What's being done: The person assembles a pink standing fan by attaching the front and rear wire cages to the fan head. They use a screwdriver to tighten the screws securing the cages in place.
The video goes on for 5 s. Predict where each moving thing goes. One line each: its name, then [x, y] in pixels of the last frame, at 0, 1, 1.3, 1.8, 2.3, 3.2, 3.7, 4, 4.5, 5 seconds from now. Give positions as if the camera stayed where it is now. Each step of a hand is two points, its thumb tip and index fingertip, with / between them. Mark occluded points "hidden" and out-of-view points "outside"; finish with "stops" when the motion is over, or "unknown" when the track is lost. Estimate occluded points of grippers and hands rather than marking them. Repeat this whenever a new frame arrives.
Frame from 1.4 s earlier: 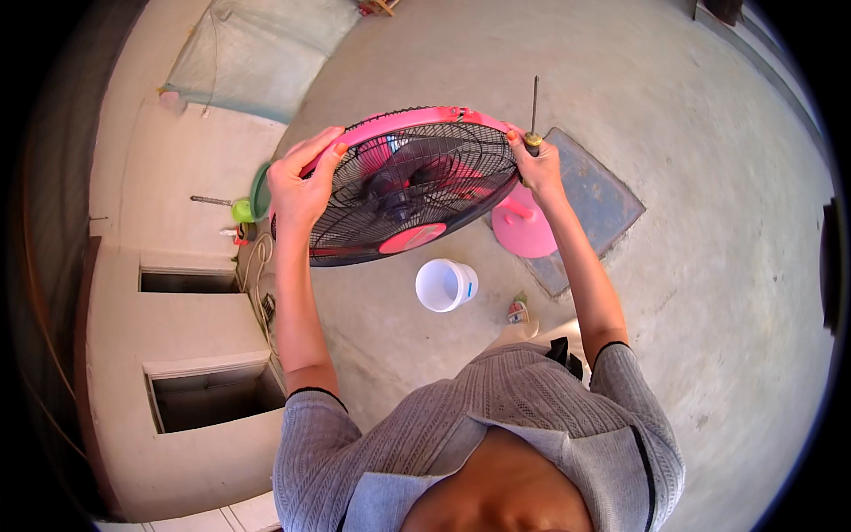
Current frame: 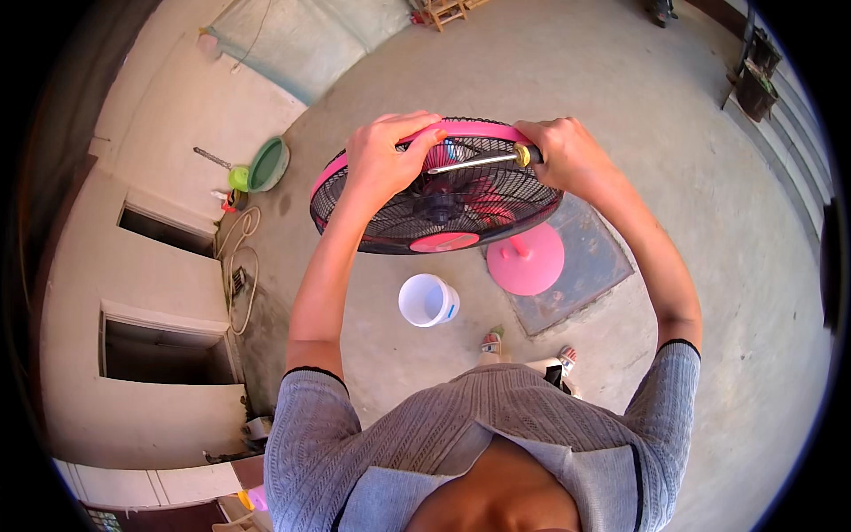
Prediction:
screwdriver with black and yellow handle: [505, 157] [510, 152] [523, 195] [487, 209] [518, 203] [558, 141] [558, 140] [558, 140] [559, 143] [519, 246]
left hand: [433, 134]/[433, 118] [436, 134]/[441, 119] [439, 127]/[440, 117] [440, 129]/[437, 113] [437, 124]/[441, 112] [465, 131]/[457, 108] [470, 135]/[472, 118] [466, 132]/[471, 118] [498, 132]/[484, 110] [488, 105]/[486, 95]
right hand: [540, 154]/[525, 138] [543, 148]/[527, 132] [531, 168]/[537, 146] [498, 210]/[512, 185] [529, 215]/[553, 190] [534, 147]/[537, 133] [534, 150]/[536, 140] [534, 150]/[537, 136] [541, 146]/[544, 129] [516, 233]/[512, 230]

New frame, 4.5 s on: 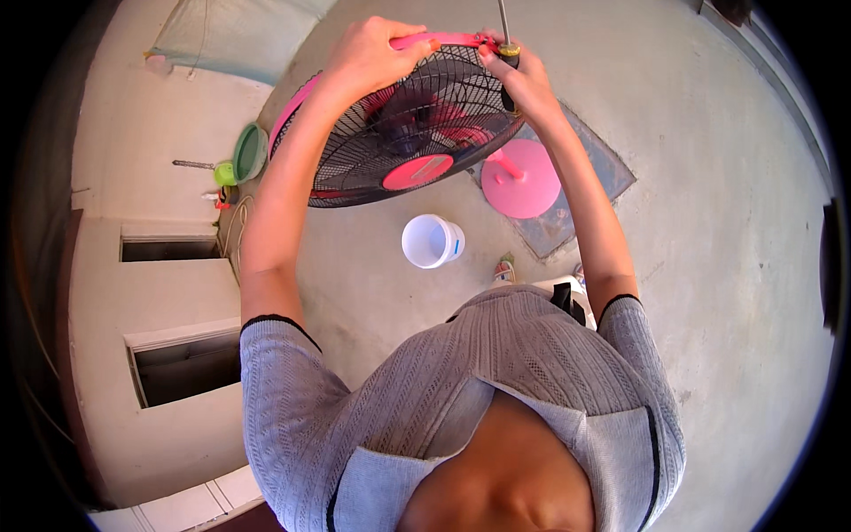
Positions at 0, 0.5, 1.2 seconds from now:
screwdriver with black and yellow handle: [508, 47] [504, 167] [489, 174]
left hand: [432, 48]/[416, 32] [414, 26]/[414, 17] [430, 3]/[400, 9]
right hand: [487, 53]/[489, 37] [498, 154]/[494, 152] [478, 163]/[474, 162]

